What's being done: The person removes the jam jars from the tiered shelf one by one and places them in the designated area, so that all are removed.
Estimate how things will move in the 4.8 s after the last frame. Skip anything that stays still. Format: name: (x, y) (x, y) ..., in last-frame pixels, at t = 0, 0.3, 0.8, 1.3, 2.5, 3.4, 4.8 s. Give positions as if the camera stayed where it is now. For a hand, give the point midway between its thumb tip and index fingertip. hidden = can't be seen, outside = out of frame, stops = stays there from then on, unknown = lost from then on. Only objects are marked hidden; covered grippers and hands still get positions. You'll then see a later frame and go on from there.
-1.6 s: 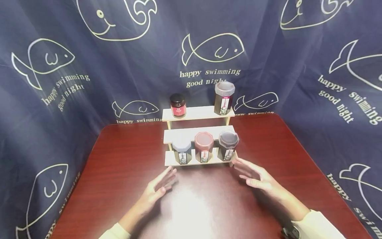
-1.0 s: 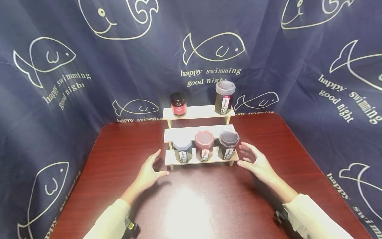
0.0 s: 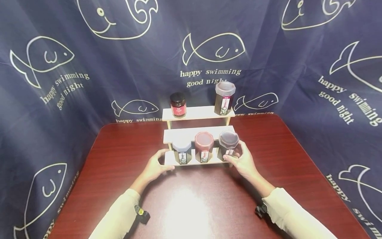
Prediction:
dark jam jar with dark gray lid: (227, 146) (228, 146) (228, 146) (228, 146) (240, 143) (254, 139) (247, 137)
right hand: (232, 149) (232, 149) (230, 148) (230, 149) (243, 146) (257, 142) (250, 139)

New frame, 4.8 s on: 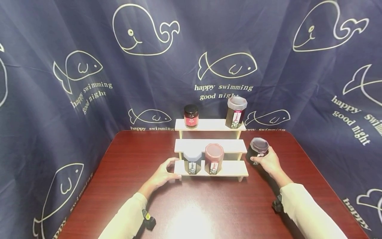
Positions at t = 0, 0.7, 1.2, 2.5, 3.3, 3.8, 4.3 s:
dark jam jar with magenta label: (236, 112) (236, 112) (236, 112) (236, 112) (237, 112) (245, 112) (253, 113)
right hand: (261, 153) (262, 124) (251, 113) (239, 111) (239, 111) (247, 111) (254, 111)

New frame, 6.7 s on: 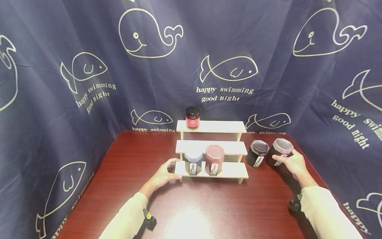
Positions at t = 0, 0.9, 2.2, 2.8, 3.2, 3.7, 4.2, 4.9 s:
red jam jar with pink lid: (214, 160) (214, 160) (214, 160) (214, 159) (214, 158) (213, 157) (218, 156) (239, 156)
right hand: (281, 153) (292, 147) (222, 164) (216, 161) (216, 160) (214, 160) (219, 158) (241, 159)

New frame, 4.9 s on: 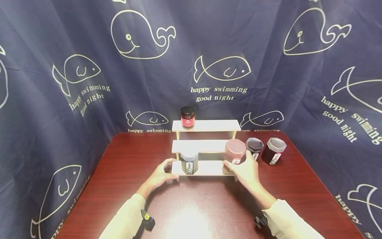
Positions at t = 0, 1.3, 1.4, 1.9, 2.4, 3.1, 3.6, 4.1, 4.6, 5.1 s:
red jam jar with pink lid: (235, 154) (264, 163) (263, 164) (260, 170) stops
right hand: (236, 156) (266, 164) (266, 166) (263, 171) (263, 171) (262, 156) (220, 163) (200, 161) (193, 161) (191, 160)

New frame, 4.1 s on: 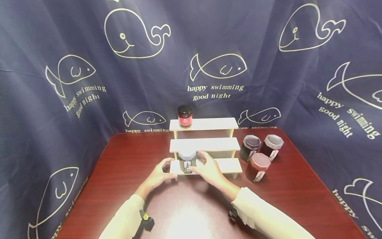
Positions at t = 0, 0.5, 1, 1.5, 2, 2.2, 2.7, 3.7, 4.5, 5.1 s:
dark jam jar with pale blue lid: (187, 159) (188, 159) (187, 157) (188, 157) (190, 157) (192, 157) (208, 156) (270, 144) (297, 156) (288, 168)
right hand: (197, 160) (191, 160) (189, 159) (189, 158) (191, 159) (194, 159) (209, 157) (272, 144) (298, 157) (291, 169)

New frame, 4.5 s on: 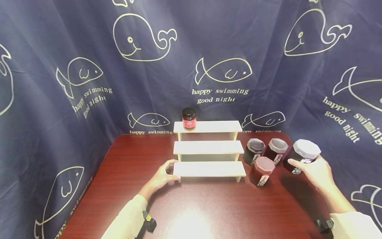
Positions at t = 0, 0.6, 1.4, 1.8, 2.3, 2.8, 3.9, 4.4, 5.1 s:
dark jam jar with pale blue lid: (301, 157) (292, 169) (287, 172) stops
right hand: (302, 158) (295, 169) (288, 174) (289, 173) (294, 169) (286, 143) (205, 122) (191, 121) (190, 122)

